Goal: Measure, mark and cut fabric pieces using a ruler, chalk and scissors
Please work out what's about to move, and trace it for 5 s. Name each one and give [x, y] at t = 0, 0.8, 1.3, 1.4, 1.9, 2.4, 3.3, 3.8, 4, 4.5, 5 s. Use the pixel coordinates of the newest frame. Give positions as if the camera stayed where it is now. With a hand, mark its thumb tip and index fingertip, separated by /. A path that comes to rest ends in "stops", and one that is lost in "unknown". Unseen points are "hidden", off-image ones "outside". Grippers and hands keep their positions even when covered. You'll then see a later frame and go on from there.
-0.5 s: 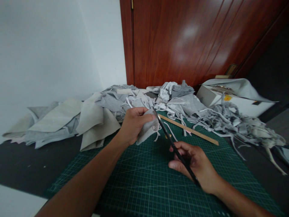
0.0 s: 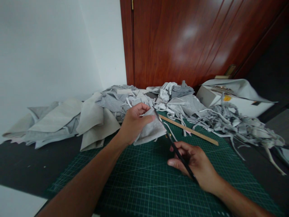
small light grey fabric piece: [151, 129] [151, 128] [150, 126] [146, 127] [152, 125] [146, 125] [150, 128] stops
left hand: [157, 118]/[152, 114] [154, 114]/[148, 108] [153, 111]/[151, 111] [155, 113]/[148, 108] [148, 107]/[145, 118] [152, 108]/[148, 114] [149, 108]/[142, 123] [150, 109]/[146, 124] [150, 110]/[148, 125] [150, 110]/[146, 125] [150, 110]/[144, 125]
right hand: [165, 165]/[171, 157] [165, 164]/[171, 156] [165, 164]/[171, 156] [165, 165]/[171, 156] [165, 165]/[171, 156] [165, 167]/[171, 157] [167, 174]/[170, 158] [166, 172]/[169, 159] [166, 171]/[169, 158] [167, 172]/[170, 158] [168, 173]/[171, 158]

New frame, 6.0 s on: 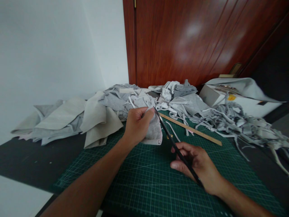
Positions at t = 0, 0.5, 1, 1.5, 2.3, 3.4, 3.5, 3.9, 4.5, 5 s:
black scissors: [177, 149] [178, 148] [179, 148] [178, 149] [178, 149] [177, 149] [177, 149] [177, 149] [184, 132] [186, 135]
small light grey fabric piece: [154, 129] [155, 127] [155, 126] [156, 124] [157, 127] [157, 131] [157, 131] [157, 132] [155, 124] [161, 132]
left hand: [154, 110]/[151, 124] [155, 113]/[149, 111] [151, 106]/[148, 116] [149, 105]/[146, 119] [153, 107]/[149, 119] [154, 108]/[148, 124] [155, 108]/[148, 124] [155, 109]/[148, 124] [149, 104]/[149, 112] [166, 140]/[166, 131]
right hand: [168, 169]/[172, 158] [168, 165]/[173, 156] [168, 165]/[173, 156] [168, 166]/[172, 156] [167, 166]/[172, 156] [168, 168]/[171, 156] [167, 167]/[171, 156] [167, 167]/[170, 157] [176, 147]/[178, 142] [177, 143]/[179, 139]

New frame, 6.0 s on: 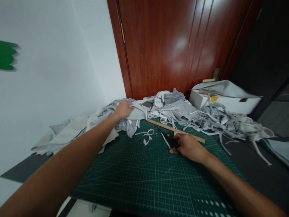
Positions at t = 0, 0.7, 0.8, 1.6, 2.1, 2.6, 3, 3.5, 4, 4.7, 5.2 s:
black scissors: [170, 139] [170, 140] [170, 141] [169, 140] [170, 139] [169, 139] [169, 137] [169, 136] [173, 135] [183, 138] [183, 138]
bunch of grey fabric scraps: [113, 111] [113, 111] [113, 111] [120, 116] [118, 107] [111, 112] [106, 114] stops
grey fabric rectangle with curled edges: hidden hidden hidden hidden hidden hidden hidden hidden hidden [168, 112] [170, 121]
left hand: [134, 107]/[133, 105] [115, 112]/[117, 102] [123, 119]/[129, 115] [122, 114]/[121, 108] [120, 98]/[120, 99] unknown
right hand: [172, 151]/[174, 145] [171, 150]/[173, 144] [171, 149]/[173, 143] [171, 150]/[173, 143] [172, 150]/[173, 143] [172, 150]/[172, 143] [172, 150]/[173, 142] [172, 150]/[173, 142] [175, 149]/[176, 140] [173, 120]/[173, 127] [172, 120]/[173, 124]

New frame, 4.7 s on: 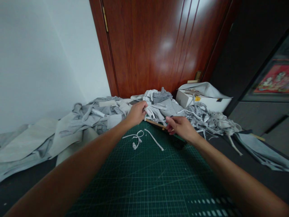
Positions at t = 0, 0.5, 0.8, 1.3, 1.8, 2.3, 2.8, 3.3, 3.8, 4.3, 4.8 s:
grey fabric rectangle with curled edges: [158, 113] [160, 121] [161, 117] [158, 116] [154, 131] [153, 132] [150, 135] [149, 137] [150, 134] [146, 137] [140, 134]
right hand: [164, 121]/[164, 128] [162, 121]/[163, 125] [165, 114]/[164, 117] [165, 120]/[164, 122] [158, 127]/[159, 135] [163, 125]/[166, 132] [161, 134]/[153, 128] [162, 135]/[155, 132] [161, 131]/[161, 122] [150, 137]/[146, 137] [150, 114]/[145, 105]

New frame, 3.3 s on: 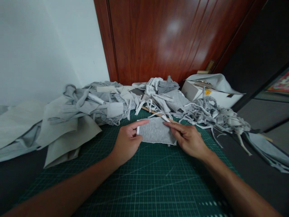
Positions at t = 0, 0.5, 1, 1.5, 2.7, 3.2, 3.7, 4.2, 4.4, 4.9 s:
grey fabric rectangle with curled edges: [156, 131] [157, 127] [153, 130] [146, 126] [144, 124] hidden hidden hidden hidden hidden
cream fabric square: hidden hidden hidden hidden [158, 83] [163, 98] [154, 120] [161, 134] [161, 150] [159, 174]
left hand: [141, 138]/[149, 123] [143, 132]/[146, 118] [152, 128]/[149, 118] [150, 127]/[151, 117] [145, 128]/[148, 116] [160, 95]/[154, 85] [159, 107]/[153, 105] [147, 130]/[147, 108] [144, 136]/[154, 128] [150, 168]/[155, 176]
right hand: [172, 129]/[162, 125] [170, 125]/[169, 114] [159, 130]/[154, 131] [155, 105]/[149, 94] [158, 79]/[161, 81] [162, 88]/[168, 94] [157, 112]/[163, 97] unknown

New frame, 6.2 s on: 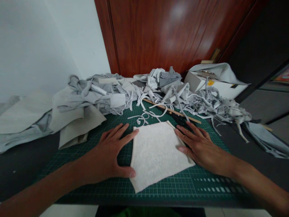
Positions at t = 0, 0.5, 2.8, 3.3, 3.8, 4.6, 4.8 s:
cream fabric square: [158, 154] [156, 153] [70, 85] stops
black fabric piece: hidden hidden hidden [161, 78] [151, 138] stops
left hand: [133, 174]/[137, 132] [132, 158]/[131, 157] [104, 81]/[92, 69] [155, 91]/[151, 82] [129, 133]/[136, 116] [140, 128]/[131, 121] [139, 127]/[135, 119]

